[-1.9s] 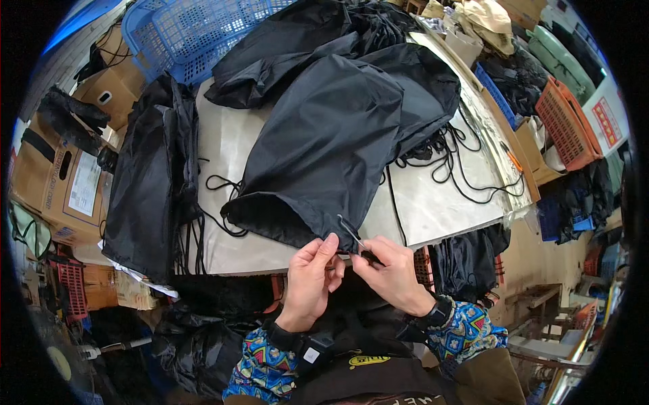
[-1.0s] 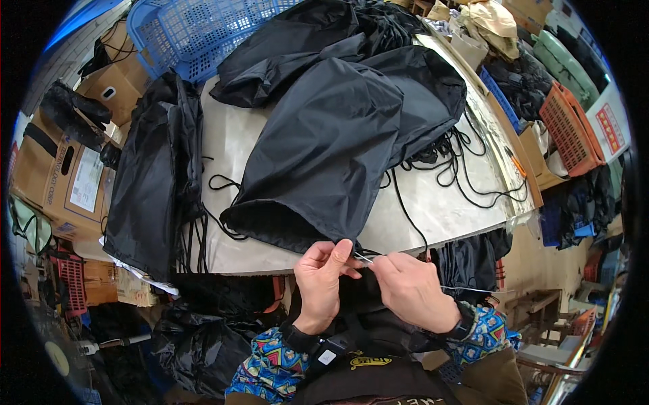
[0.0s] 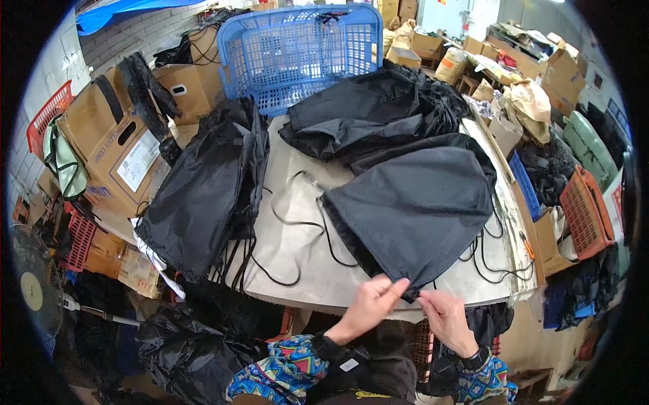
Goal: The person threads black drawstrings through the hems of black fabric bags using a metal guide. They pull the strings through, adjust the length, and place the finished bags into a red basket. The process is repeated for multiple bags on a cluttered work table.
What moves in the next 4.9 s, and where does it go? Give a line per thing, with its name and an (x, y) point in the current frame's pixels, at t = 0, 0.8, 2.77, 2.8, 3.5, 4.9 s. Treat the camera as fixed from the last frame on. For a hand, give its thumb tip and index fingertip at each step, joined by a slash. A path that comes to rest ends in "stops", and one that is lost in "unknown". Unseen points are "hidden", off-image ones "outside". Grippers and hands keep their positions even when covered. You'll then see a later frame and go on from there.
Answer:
black fabric bag: (408, 218) (441, 213) (424, 228) (424, 228) (414, 210) (457, 267)
thin metal threading guide: (365, 241) (550, 293) (424, 321) (424, 321) (435, 312) hidden
black drawstring: (434, 287) (497, 299) (420, 317) (420, 318) (419, 307) hidden
left hand: (403, 282)/(396, 300) (356, 266)/(364, 261) (404, 300)/(406, 305) (403, 299)/(405, 305) (381, 279)/(380, 287) (385, 299)/(381, 298)
right hand: (422, 302)/(422, 297) (575, 293)/(568, 282) (429, 336)/(432, 319) (428, 337)/(432, 319) (447, 329)/(447, 317) (467, 279)/(470, 263)

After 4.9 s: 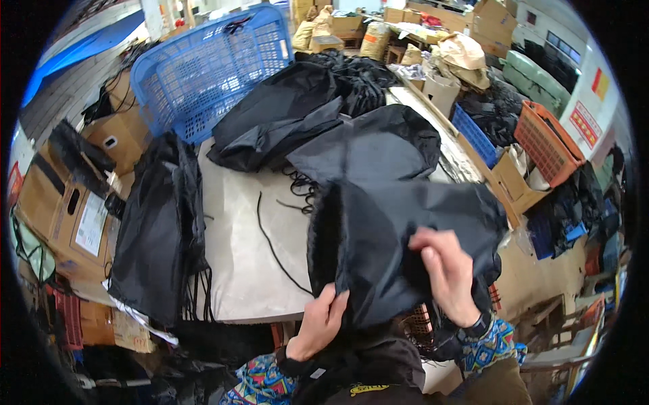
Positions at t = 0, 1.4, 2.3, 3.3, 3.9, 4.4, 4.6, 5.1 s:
black fabric bag: (401, 248) (227, 325) (158, 230) stops
thin metal threading guide: hidden (475, 241) hidden (444, 277) (443, 282) (460, 268) (465, 263) (459, 268)
black drawstring: hidden (440, 254) (440, 254) (440, 254) (407, 256) (388, 319) (357, 289) (299, 254)
left hand: (347, 293)/(343, 293) (94, 307)/(96, 300) (171, 194)/(158, 183) (364, 228)/(372, 243) (400, 268)/(409, 272) (354, 333)/(363, 335) (244, 309)/(259, 305) (289, 301)/(301, 293)
right hand: (422, 253)/(420, 236) (525, 225)/(521, 222) (502, 234)/(501, 226) (402, 275)/(406, 270) (416, 286)/(415, 283) (428, 299)/(421, 295) (456, 262)/(454, 258) (431, 291)/(427, 259)

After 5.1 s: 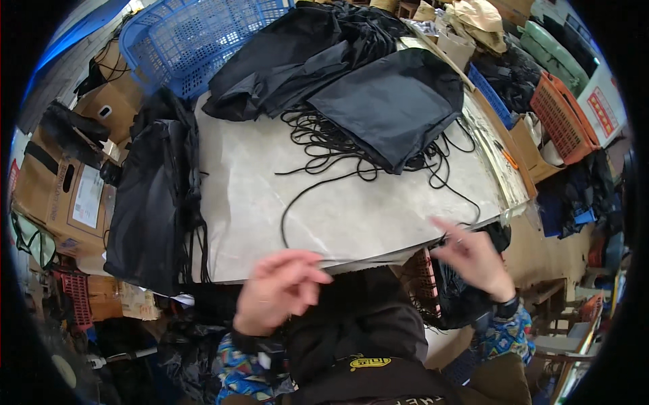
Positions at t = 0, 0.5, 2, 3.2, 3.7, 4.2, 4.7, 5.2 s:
black fabric bag: (390, 106) (390, 106) (390, 106) (404, 107) (386, 143) (393, 146) stops
thin metal threading guide: (472, 232) (465, 237) (373, 270) (424, 220) (379, 241) (388, 250) (399, 256) (384, 251)
black drawstring: (294, 208) (326, 222) (327, 234) (419, 198) (422, 228) (441, 228) (422, 232) (423, 228)
left hand: (282, 263)/(296, 253) (331, 285)/(346, 280) (359, 264)/(365, 259) (384, 174)/(379, 190) (370, 252)/(368, 251) (368, 251)/(376, 256) (373, 237)/(380, 242) (367, 240)/(371, 242)
right hand: (441, 255)/(439, 218) (428, 234)/(425, 228) (380, 283)/(373, 270) (420, 241)/(422, 235) (384, 256)/(383, 245) (397, 258)/(396, 248) (403, 267)/(407, 266) (393, 262)/(398, 255)

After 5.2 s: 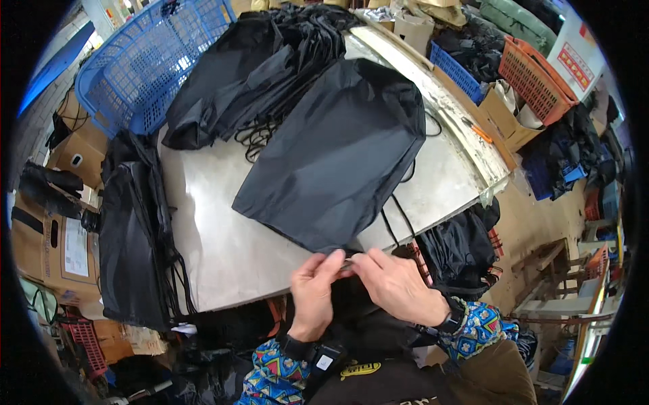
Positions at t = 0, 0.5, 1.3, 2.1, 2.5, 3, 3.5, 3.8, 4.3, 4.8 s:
black fabric bag: (335, 154) (301, 143) (348, 146) (400, 150) (294, 157) (319, 172) (319, 168) stops
thin metal threading guide: (350, 261) (316, 257) (292, 220) (516, 223) (539, 243) (373, 258) (364, 257) (361, 268) (411, 290) (353, 267)
black drawstring: (390, 229) (386, 226) (409, 225) (486, 227) (378, 250) (390, 226) stops
left hand: (332, 253)/(337, 253) (270, 239)/(278, 249) (331, 250)/(340, 272) (347, 252)/(354, 247) (229, 233)/(230, 225) (340, 265)/(337, 257) (335, 258)/(341, 260) (337, 250)/(342, 253) (337, 251)/(333, 258) (334, 256)/(340, 260)
right hand: (362, 271)/(365, 263) (375, 282)/(369, 266) (361, 269)/(357, 259) (556, 215)/(532, 202) (584, 212)/(584, 200) (362, 265)/(358, 257) (361, 263)/(359, 253) (370, 275)/(369, 268) (363, 275)/(365, 271) (356, 275)/(357, 270)

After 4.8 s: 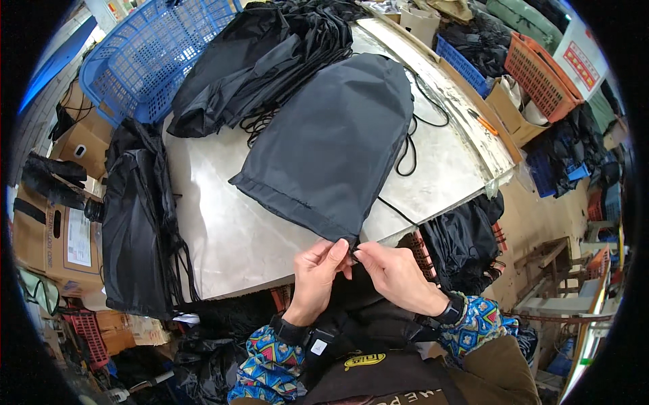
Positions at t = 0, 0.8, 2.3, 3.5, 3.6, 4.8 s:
black fabric bag: (330, 147) (325, 139) (392, 149) (297, 148) (300, 155) (379, 167)
thin metal threading guide: (359, 253) (367, 248) (324, 182) (602, 168) (599, 169) (526, 222)
black drawstring: (396, 211) (378, 251) (389, 253) (457, 182) (466, 182) (297, 224)
left hand: (340, 242)/(346, 246) (307, 225)/(313, 229) (370, 231)/(368, 246) (225, 241)/(221, 229) (221, 238)/(218, 226) (247, 241)/(257, 252)
right hand: (362, 261)/(363, 257) (411, 270)/(409, 262) (393, 262)/(400, 263) (603, 178)/(604, 170) (600, 176)/(603, 168) (593, 195)/(591, 186)

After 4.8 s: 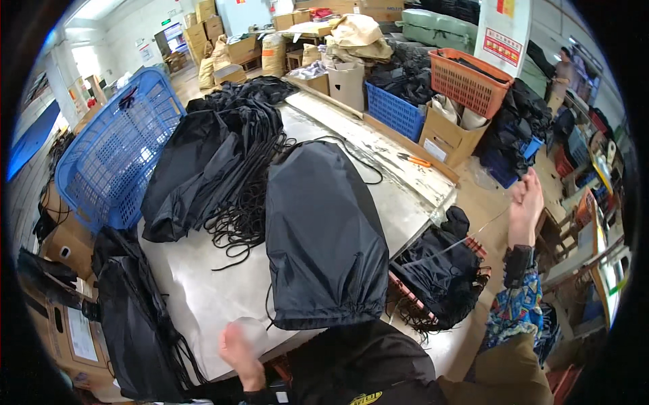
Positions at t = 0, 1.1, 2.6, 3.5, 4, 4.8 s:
black fabric bag: (324, 238) (172, 295) (233, 266) (206, 275) stops
thin metal threading guide: (477, 231) (396, 276) (357, 253) (333, 272) (330, 240) (380, 277)
black drawstring: hidden hidden hidden (302, 263) (304, 296) (345, 298)
left hand: (231, 326)/(242, 334) (163, 363)/(153, 353) (249, 353)/(221, 316) (304, 281)/(301, 280) (130, 385)/(130, 394) (296, 308)/(288, 285)
right hand: (534, 173)/(529, 165) (353, 286)/(361, 273) (329, 262)/(319, 255) (338, 275)/(320, 258) (338, 236)/(339, 236) (364, 301)/(365, 297)

